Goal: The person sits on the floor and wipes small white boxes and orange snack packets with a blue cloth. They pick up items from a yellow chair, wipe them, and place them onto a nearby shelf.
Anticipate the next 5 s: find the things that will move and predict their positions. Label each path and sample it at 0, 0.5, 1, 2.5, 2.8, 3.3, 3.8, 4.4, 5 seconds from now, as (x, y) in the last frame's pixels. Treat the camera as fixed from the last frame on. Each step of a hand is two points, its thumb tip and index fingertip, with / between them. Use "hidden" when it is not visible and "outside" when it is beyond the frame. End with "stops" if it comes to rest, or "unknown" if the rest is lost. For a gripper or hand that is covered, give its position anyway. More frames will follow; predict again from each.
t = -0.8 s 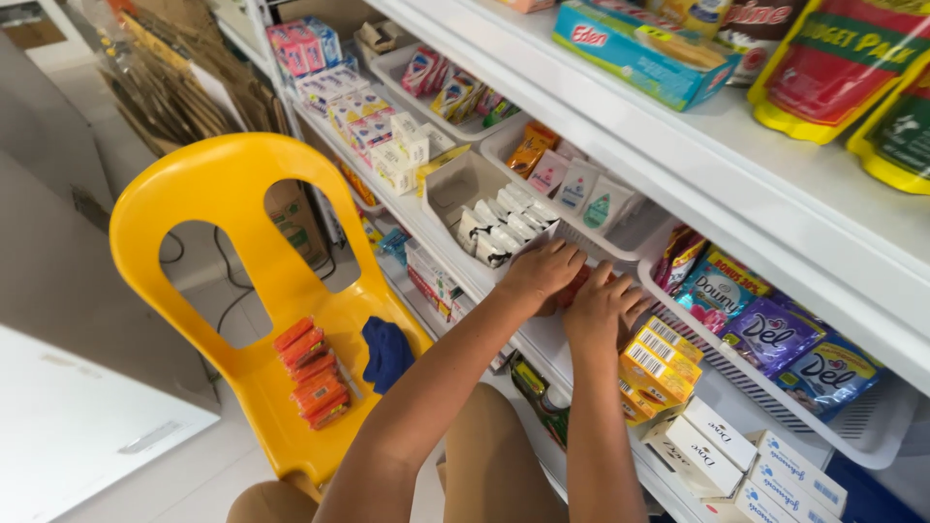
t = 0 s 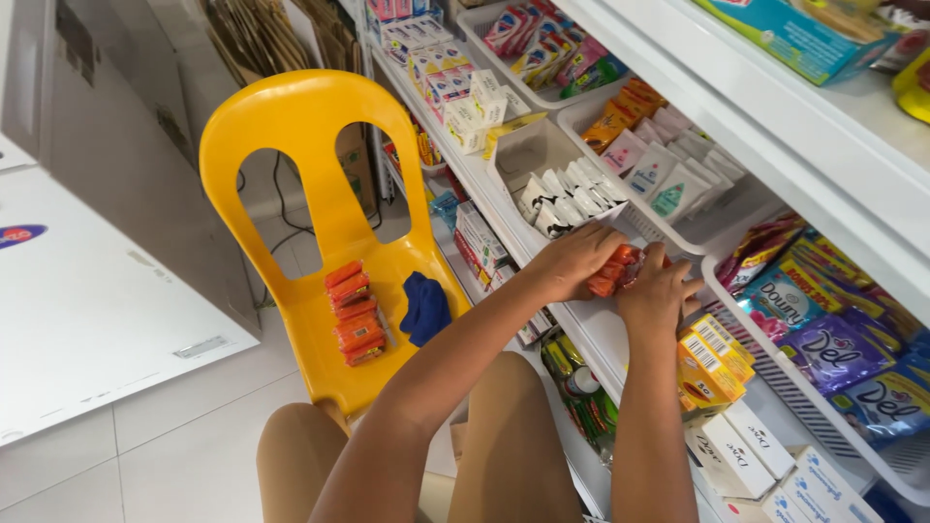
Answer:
large stack of orange packets: (612, 270) (595, 263) (424, 331) (381, 366) (376, 356) (356, 353) stops
small bunch of orange packets: hidden (633, 267) (616, 278) (409, 337) (405, 338) (405, 314) stops
blue cloth: (424, 307) (424, 307) (424, 307) (424, 307) (424, 307) (431, 308) (410, 337) (403, 407) (410, 443)
single orange packet: hidden hidden hidden hidden hidden (368, 362) (363, 370) (405, 419) (397, 443)
left hand: (587, 289)/(621, 243) (612, 291)/(597, 231) (432, 351)/(396, 319) (381, 396)/(379, 349) (386, 384)/(375, 330) (373, 373)/(342, 360) (369, 366)/(357, 367) (413, 428)/(408, 411) (391, 420)/(384, 403)
right hand: (633, 289)/(655, 253) (621, 280)/(658, 246) (602, 289)/(632, 258) (410, 350)/(396, 316) (405, 350)/(395, 313) (429, 308)/(431, 291) (430, 334)/(431, 299) (426, 370)/(425, 366) (419, 454)/(431, 381)

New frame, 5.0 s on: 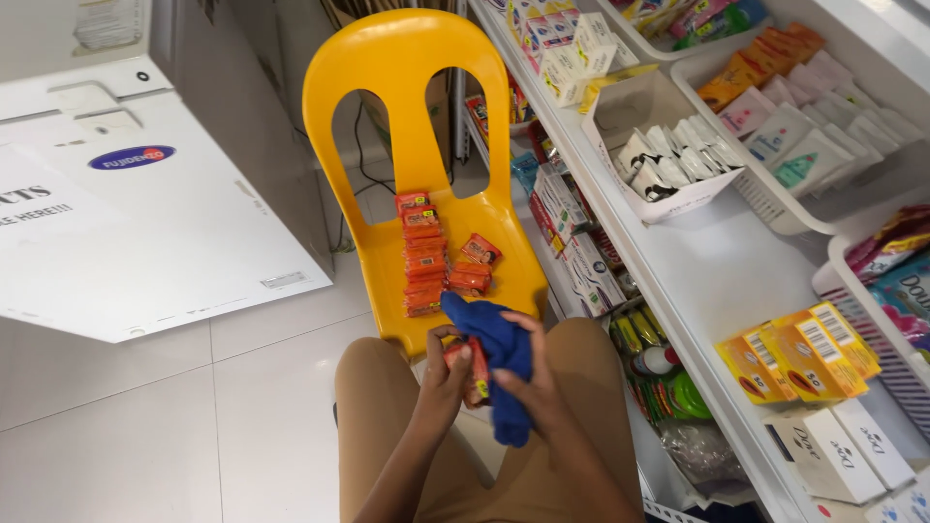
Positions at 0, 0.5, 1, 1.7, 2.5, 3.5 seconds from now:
blue cloth: (498, 356) (531, 352) (555, 342) (520, 349) (480, 368) (566, 371)
single orange packet: (469, 370) (504, 359) (496, 364) (486, 381) hidden (530, 335)
left hand: (465, 350)/(458, 335) (478, 345)/(473, 331) (495, 379)/(476, 348) (497, 391)/(477, 346) (481, 381)/(461, 329) (526, 366)/(495, 309)
right hand: (495, 377)/(507, 317) (524, 335)/(548, 314) (559, 325)/(579, 307) (524, 365)/(529, 347) (477, 401)/(468, 380) (574, 371)/(589, 346)

